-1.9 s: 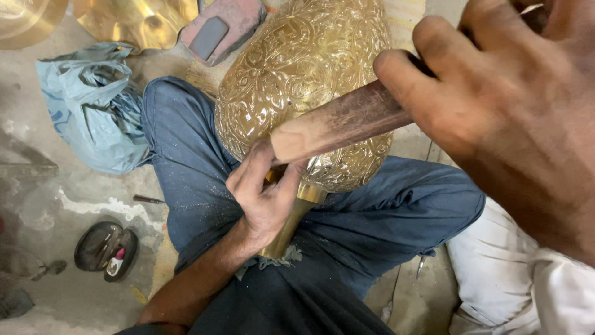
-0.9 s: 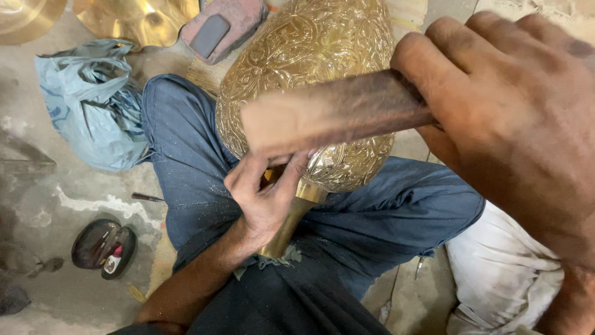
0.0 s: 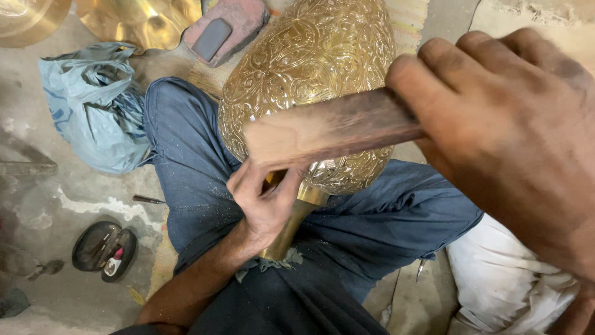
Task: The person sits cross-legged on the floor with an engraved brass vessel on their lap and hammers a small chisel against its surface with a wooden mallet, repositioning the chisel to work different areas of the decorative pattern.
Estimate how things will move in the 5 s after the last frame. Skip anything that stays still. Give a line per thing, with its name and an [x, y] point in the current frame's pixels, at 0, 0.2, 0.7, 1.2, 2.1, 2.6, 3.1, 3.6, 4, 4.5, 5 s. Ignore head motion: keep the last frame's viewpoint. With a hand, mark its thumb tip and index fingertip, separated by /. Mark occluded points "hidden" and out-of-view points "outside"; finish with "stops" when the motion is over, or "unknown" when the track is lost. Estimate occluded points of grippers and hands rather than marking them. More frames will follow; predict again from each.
wooden stick mallet: [386, 115] [397, 92] [398, 70] [395, 94] [396, 103] [393, 104] [397, 113] [393, 110] [396, 84] [398, 99] [401, 101]
small metal chisel: [290, 150] [288, 148] [302, 140] hidden hidden hidden hidden hidden [303, 139] hidden hidden
left hand: [303, 158]/[289, 148] [297, 154]/[277, 136] [311, 148]/[294, 133] [309, 151]/[292, 144] [306, 153]/[289, 146] [306, 153]/[291, 140] [302, 157]/[288, 148] [299, 152]/[285, 132] [311, 147]/[298, 134] [305, 148]/[291, 135] [307, 148]/[292, 134]
right hand: [425, 114]/[416, 81] [420, 85]/[418, 66] [427, 71]/[422, 45] [411, 88]/[408, 46] [425, 106]/[424, 72] [429, 103]/[415, 65] [431, 110]/[417, 77] [438, 102]/[422, 71] [433, 81]/[420, 45] [436, 95]/[431, 62] [445, 101]/[434, 72]

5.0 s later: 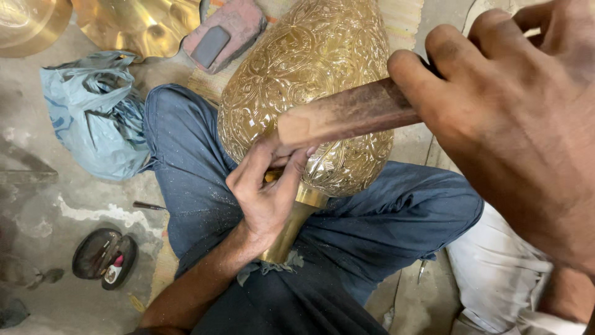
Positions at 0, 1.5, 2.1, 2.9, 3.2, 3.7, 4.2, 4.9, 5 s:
wooden stick mallet: [395, 102] [391, 119] [392, 99] [390, 105] [388, 100] [389, 112] stops
right hand: [438, 102]/[426, 74] [424, 116]/[421, 89] [430, 99]/[421, 66] [422, 109]/[412, 69] [423, 105]/[413, 72] [422, 109]/[416, 76] [410, 105]/[414, 73] [418, 116]/[412, 80] [423, 116]/[412, 79]

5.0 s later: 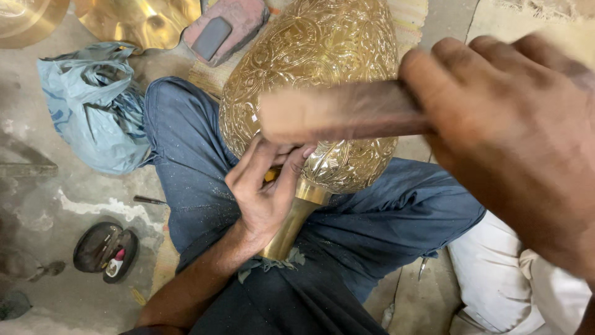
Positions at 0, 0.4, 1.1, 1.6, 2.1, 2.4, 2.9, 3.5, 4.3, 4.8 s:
wooden stick mallet: [395, 109] [393, 106] [398, 93] [399, 94] [399, 90] [397, 92] [401, 99] [396, 99] [398, 84] [397, 98]
small metal chisel: [297, 146] hidden hidden [304, 139] [303, 137] stops
left hand: [304, 149]/[292, 136] [303, 146]/[287, 126] [307, 143]/[292, 126] [310, 142]/[296, 128] [307, 142]/[296, 127] [307, 143]/[295, 127] [306, 144]/[296, 127] [305, 144]/[294, 129] [308, 142]/[293, 124] [307, 143]/[295, 132]
right hand: [432, 112]/[421, 73] [428, 106]/[426, 74] [428, 88]/[425, 54] [436, 89]/[428, 54] [423, 95]/[422, 52] [432, 98]/[426, 67] [429, 96]/[430, 71] [426, 99]/[428, 68] [438, 93]/[423, 56] [424, 97]/[424, 62]

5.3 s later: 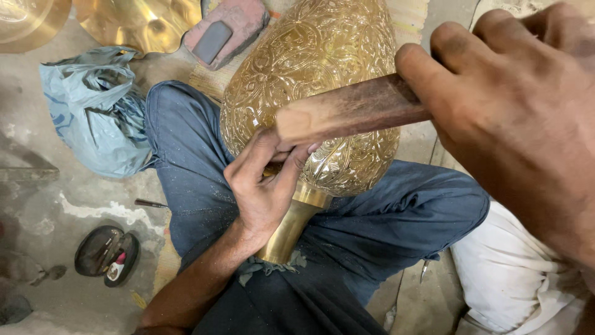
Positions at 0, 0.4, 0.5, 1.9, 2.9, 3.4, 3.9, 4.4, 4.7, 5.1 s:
wooden stick mallet: [395, 100] [399, 101] [394, 96] [399, 90] [398, 86] [399, 85] [400, 71] [357, 109] [433, 109] [428, 185]
small metal chisel: [300, 138] [299, 140] [299, 140] [298, 138] [296, 130] [301, 132] [292, 126] [230, 127] [265, 137] [296, 133]
engraved brass vessel: [310, 93] [310, 93] [310, 93] [310, 93] [310, 93] [310, 93] [310, 93] [313, 117] [322, 107] [326, 113]
left hand: [307, 145]/[293, 130] [309, 146]/[299, 130] [306, 146]/[298, 132] [307, 142]/[296, 124] [305, 143]/[293, 124] [307, 139]/[297, 122] [299, 135]/[283, 116] [240, 130]/[224, 113] [273, 144]/[259, 121] [302, 143]/[288, 120]
right hand: [429, 100]/[423, 63] [428, 99]/[432, 70] [424, 101]/[433, 72] [426, 91]/[433, 59] [410, 103]/[422, 67] [421, 90]/[428, 61] [420, 94]/[430, 54] [328, 169]/[380, 95] [389, 133]/[443, 113] [397, 186]/[418, 177]

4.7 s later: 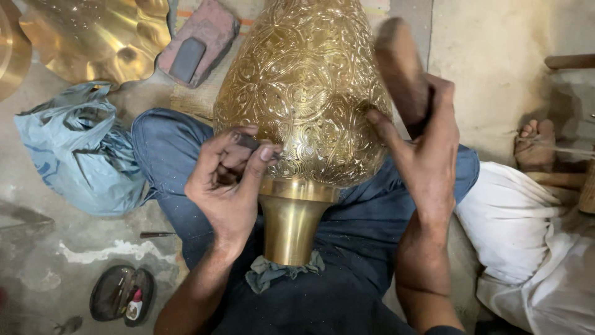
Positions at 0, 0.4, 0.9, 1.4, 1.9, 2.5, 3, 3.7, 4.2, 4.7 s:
wooden stick mallet: [409, 86] [421, 170] [408, 189] [408, 202] [390, 247] [321, 287] [333, 289] [346, 309] [377, 238] [409, 326]
small metal chisel: [253, 145] [283, 135] [290, 132] [322, 154] [256, 195] [250, 185] [256, 248] [266, 237] [275, 239] [275, 238]
engraved brass vessel: [303, 104] [308, 110] [308, 110] [308, 110] [308, 110] [309, 99] [308, 96] [313, 92] stops
grey-green cloth rag: [282, 272] [282, 272] [282, 272] [282, 272] [282, 272] [282, 272] [267, 256] [275, 255] [307, 257] [306, 253]
left hand: [262, 150]/[244, 130] [290, 143]/[273, 124] [300, 141]/[286, 119] [317, 161]/[324, 143] [267, 187]/[261, 177] [254, 187]/[249, 171] [271, 250]/[265, 215] [282, 235]/[282, 205] [294, 241]/[290, 206] [295, 240]/[290, 207]
right hand: [372, 117]/[419, 88] [389, 167]/[407, 154] [378, 173]/[394, 167] [384, 172]/[407, 147] [345, 215]/[341, 209] [302, 261]/[299, 218] [311, 257]/[304, 214] [313, 255]/[311, 204] [345, 215]/[353, 200] [334, 207]/[320, 186]

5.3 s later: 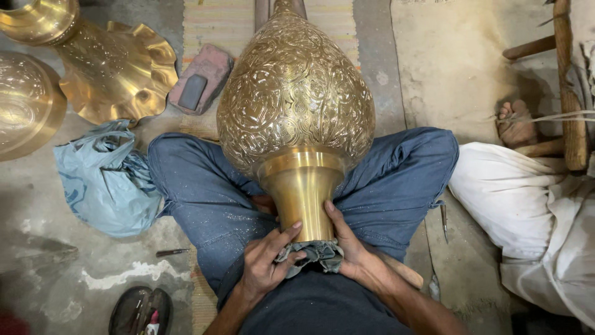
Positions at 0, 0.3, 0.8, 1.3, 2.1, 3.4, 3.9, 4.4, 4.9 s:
wooden stick mallet: [395, 267] [395, 267] [395, 267] [360, 250] [404, 130] [390, 107] [394, 105] [397, 105] [398, 101]
small metal chisel: [282, 257] [280, 264] [267, 262] [271, 129] [318, 108] [314, 115] [320, 113] [320, 112] [324, 108]
engraved brass vessel: [296, 108] [297, 112] [296, 112] [298, 136] stops
grey-green cloth rag: [313, 256] [315, 260] [307, 262] [303, 267] stops
left hand: [306, 255]/[295, 224] [306, 254]/[296, 228] [285, 263]/[284, 226] [264, 142]/[265, 122] [314, 124]/[319, 93] [317, 129]/[317, 103] [319, 128]/[322, 100] stops
right hand: [329, 203]/[295, 214] [333, 206]/[302, 218] [328, 208]/[296, 217] [358, 256]/[369, 226] [386, 162]/[409, 135] [400, 119]/[416, 101] [400, 117]/[416, 96] [405, 115]/[420, 94] [406, 110]/[423, 92]

